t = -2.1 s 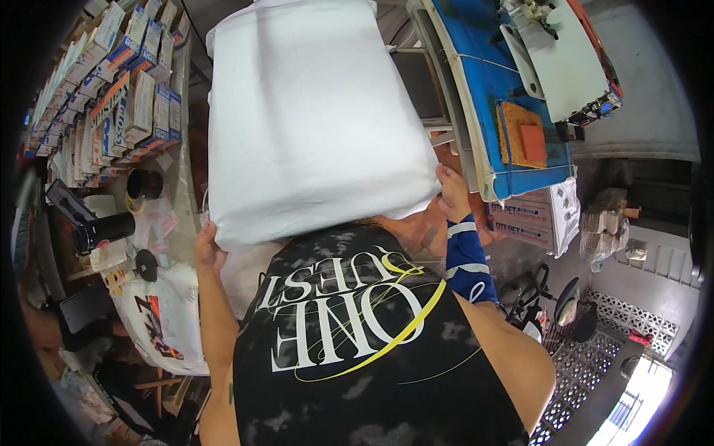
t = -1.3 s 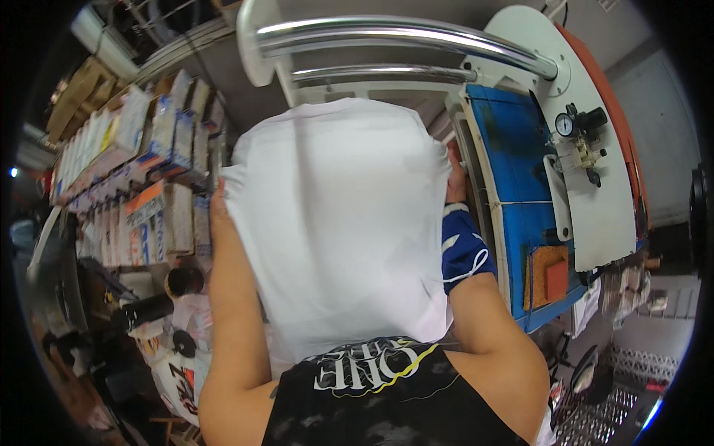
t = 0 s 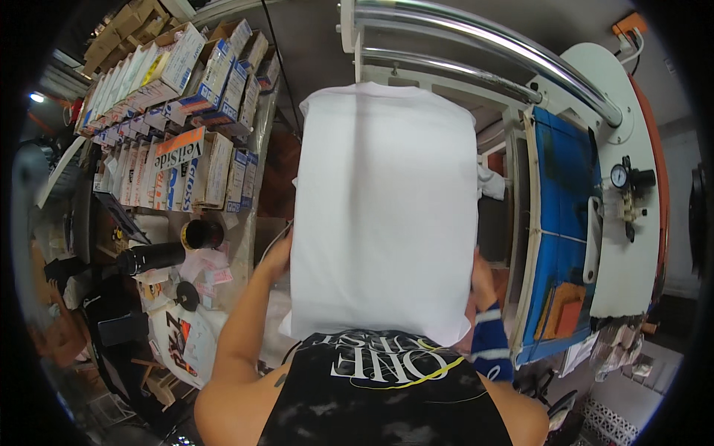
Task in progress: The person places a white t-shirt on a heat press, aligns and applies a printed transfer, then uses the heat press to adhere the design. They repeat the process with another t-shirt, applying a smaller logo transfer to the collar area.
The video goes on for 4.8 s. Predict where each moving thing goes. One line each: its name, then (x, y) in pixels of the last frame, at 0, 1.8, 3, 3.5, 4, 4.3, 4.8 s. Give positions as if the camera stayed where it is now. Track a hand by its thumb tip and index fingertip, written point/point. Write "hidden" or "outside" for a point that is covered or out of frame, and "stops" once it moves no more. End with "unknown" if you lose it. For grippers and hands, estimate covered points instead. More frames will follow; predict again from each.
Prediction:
white t-shirt: (383, 210) (386, 224) stops
RX-7 car print transfer film: (184, 343) (205, 360) (365, 257) (361, 277) (366, 287) (365, 289) (364, 294)
black-handled scissors: hidden hidden (678, 264) (465, 339) (411, 347) stops
left hand: (293, 226)/(310, 235) (193, 375)/(185, 364) (362, 304)/(376, 285) (401, 315)/(411, 310) (402, 319)/(413, 316) stops
right hand: (474, 248)/(461, 249) (679, 233)/(683, 233) (678, 274)/(683, 259) (462, 347)/(466, 331) (406, 357)/(407, 343) stops

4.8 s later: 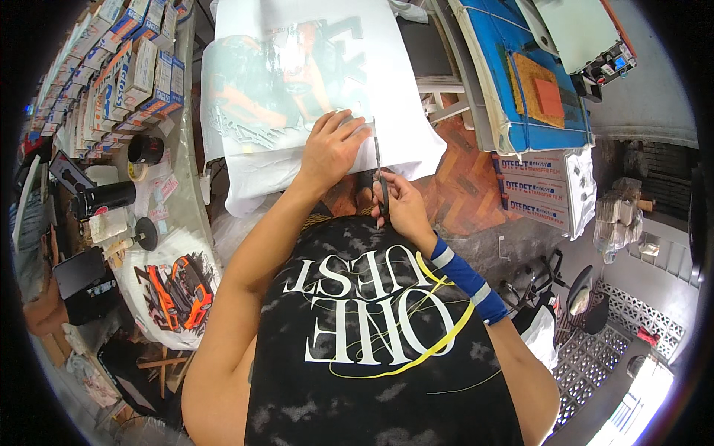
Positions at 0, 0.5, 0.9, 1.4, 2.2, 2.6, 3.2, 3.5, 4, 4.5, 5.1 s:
RX-7 car print transfer film: (286, 89) (287, 95) (289, 101) (287, 111) (286, 121) (292, 124) (268, 76) (269, 84) (271, 86) (272, 92) (278, 116)
black-handled scissors: (379, 174) (380, 160) (380, 148) (383, 137) (384, 128) (395, 112) (383, 167) (367, 178) (365, 175) (362, 155) (362, 117)
left hand: (356, 140)/(367, 129) (358, 147)/(367, 134) (356, 154)/(367, 140) (357, 167)/(369, 152) (354, 178)/(367, 164) (345, 145)/(318, 120) (334, 141)/(338, 123) (333, 143)/(338, 135) (336, 140)/(342, 131) (340, 151)/(348, 138) (350, 174)/(355, 166)
right hand: (374, 183)/(375, 176) (374, 169)/(373, 164) (374, 158)/(373, 153) (382, 151)/(376, 142) (381, 138)/(378, 130) (389, 114)/(397, 106) (382, 180)/(380, 168) (364, 194)/(364, 180) (360, 193)/(362, 179) (358, 160)/(356, 154) (356, 126)/(349, 121)

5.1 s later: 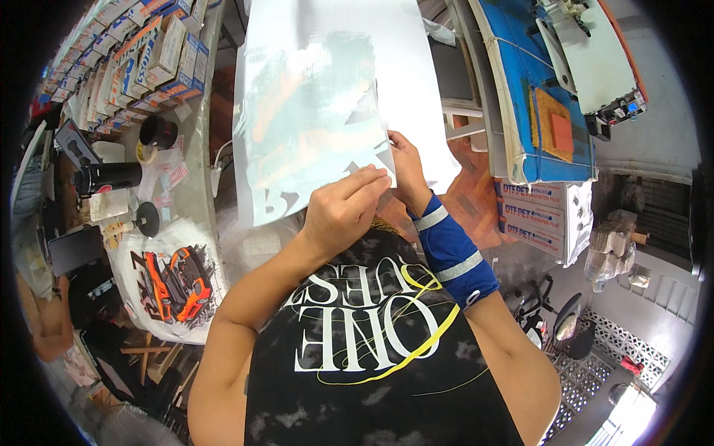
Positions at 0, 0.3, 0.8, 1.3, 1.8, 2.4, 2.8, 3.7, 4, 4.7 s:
RX-7 car print transfer film: (312, 120) (315, 132) (313, 136) (313, 141) (287, 107) (302, 75) (299, 90) (303, 118) (300, 121) (308, 138)
black-handled scissors: (386, 132) (385, 125) (383, 116) (385, 112) (414, 116) (410, 173) (396, 173) (389, 148) (394, 148) (386, 143)
left hand: (377, 187)/(383, 180) (382, 198)/(387, 191) (381, 209)/(390, 200) (374, 225)/(381, 211) (296, 114)/(289, 90) (327, 140)/(331, 109) (337, 156)/(343, 146) (324, 203)/(338, 194) (310, 210)/(324, 202) (332, 225)/(345, 213)
right hand: (380, 139)/(372, 133) (378, 135)/(372, 130) (378, 125)/(372, 122) (380, 114)/(375, 115) (406, 127)/(406, 118) (411, 183)/(407, 172) (395, 182)/(391, 172) (389, 158)/(384, 152) (392, 158)/(387, 150) (381, 148)/(377, 148)

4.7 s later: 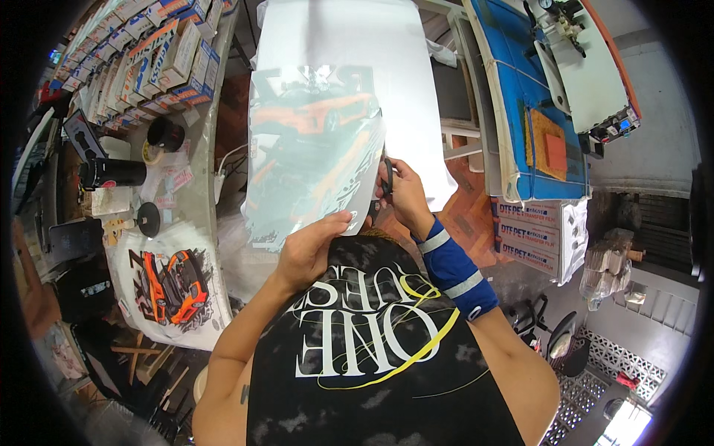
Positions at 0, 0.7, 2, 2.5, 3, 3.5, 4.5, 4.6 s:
RX-7 car print transfer film: (312, 151) (313, 152) (318, 165) (317, 172) (322, 166) (300, 88) (313, 88) (313, 88)
black-handled scissors: (386, 159) (394, 147) (391, 154) (390, 143) (389, 134) (442, 134) hidden hidden
left hand: (331, 235)/(345, 224) (314, 243)/(324, 237) (323, 259)/(332, 252) (320, 266)/(330, 262) (313, 254)/(322, 238) (309, 105)/(290, 76) (254, 274)/(245, 273) (253, 255)/(246, 255)
right hand: (381, 164)/(377, 164) (394, 155)/(389, 155) (385, 160)/(383, 159) (382, 147)/(380, 148) (383, 137)/(381, 138) (439, 141)/(433, 135) unknown

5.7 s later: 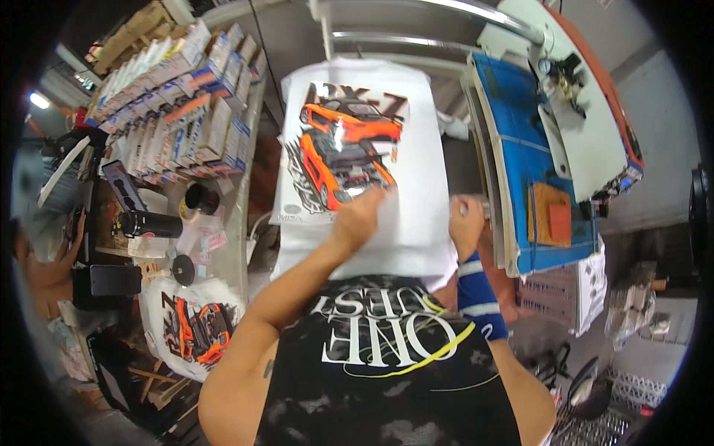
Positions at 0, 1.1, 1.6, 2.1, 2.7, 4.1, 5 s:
RX-7 car print transfer film: (344, 151) (361, 160) (361, 163) stops
left hand: (371, 196)/(377, 190) (348, 185)/(339, 159) (315, 91)/(315, 90) (281, 105)/(282, 105) (288, 111)/(287, 113) (405, 80)/(395, 83) (420, 89)/(410, 87)
right hand: (454, 202)/(457, 203) (406, 158)/(410, 147) (400, 90)/(407, 88) (441, 105)/(441, 106) (430, 108)/(435, 109) (424, 256)/(449, 234) (426, 256)/(447, 234)

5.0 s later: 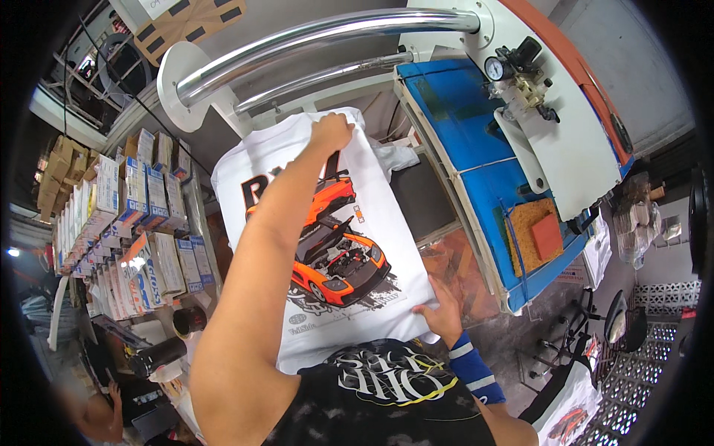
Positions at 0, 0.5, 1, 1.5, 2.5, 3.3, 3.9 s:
RX-7 car print transfer film: (324, 237) (324, 237) (322, 237) (319, 234) (316, 230) (312, 222) (314, 223)
left hand: (353, 127)/(341, 127) (356, 122)/(347, 127) (356, 139)/(345, 128) (239, 180)/(234, 171) (247, 203)/(242, 192) (302, 310)/(284, 290) (300, 309)/(282, 289)
right hand: (416, 308)/(431, 279) (423, 303)/(432, 280) (420, 300)/(430, 279) (367, 155)/(377, 135) (366, 274)/(369, 241) (385, 276)/(385, 253) (382, 278)/(385, 254)

